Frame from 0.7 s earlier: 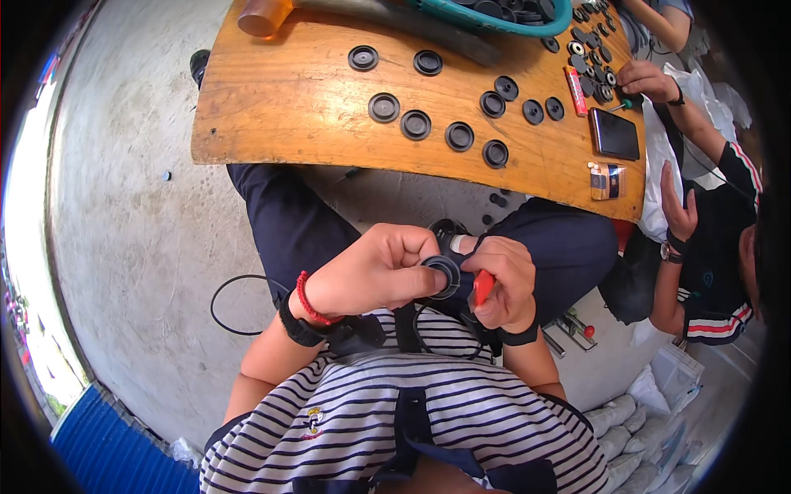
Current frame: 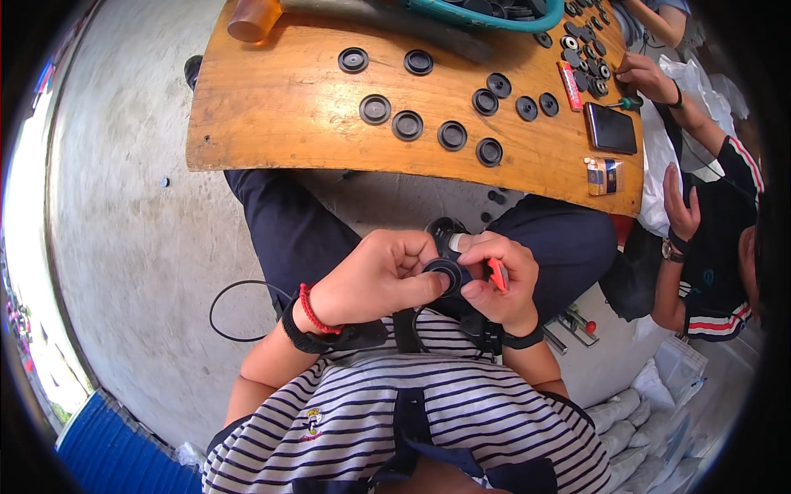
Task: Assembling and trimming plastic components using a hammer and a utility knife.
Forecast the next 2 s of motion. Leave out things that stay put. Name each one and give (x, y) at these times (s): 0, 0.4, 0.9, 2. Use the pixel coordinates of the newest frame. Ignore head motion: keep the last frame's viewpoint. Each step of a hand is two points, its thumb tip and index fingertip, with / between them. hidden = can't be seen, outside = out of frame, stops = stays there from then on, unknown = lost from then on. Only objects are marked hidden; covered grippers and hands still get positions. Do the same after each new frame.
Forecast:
red utility knife: (497, 273) (455, 233) (446, 217) (462, 268)
black round plastic cap: (442, 278) (379, 183) hidden (336, 98)
black round plastic cap: (418, 62) (418, 62) (418, 62) (426, 252)
left hand: (448, 284)/(432, 286) (372, 189)/(359, 193) (399, 58)/(374, 52) (427, 251)/(429, 258)
right hand: (457, 287)/(465, 259) (439, 242)/(446, 229) (436, 228)/(440, 213) (437, 288)/(462, 260)

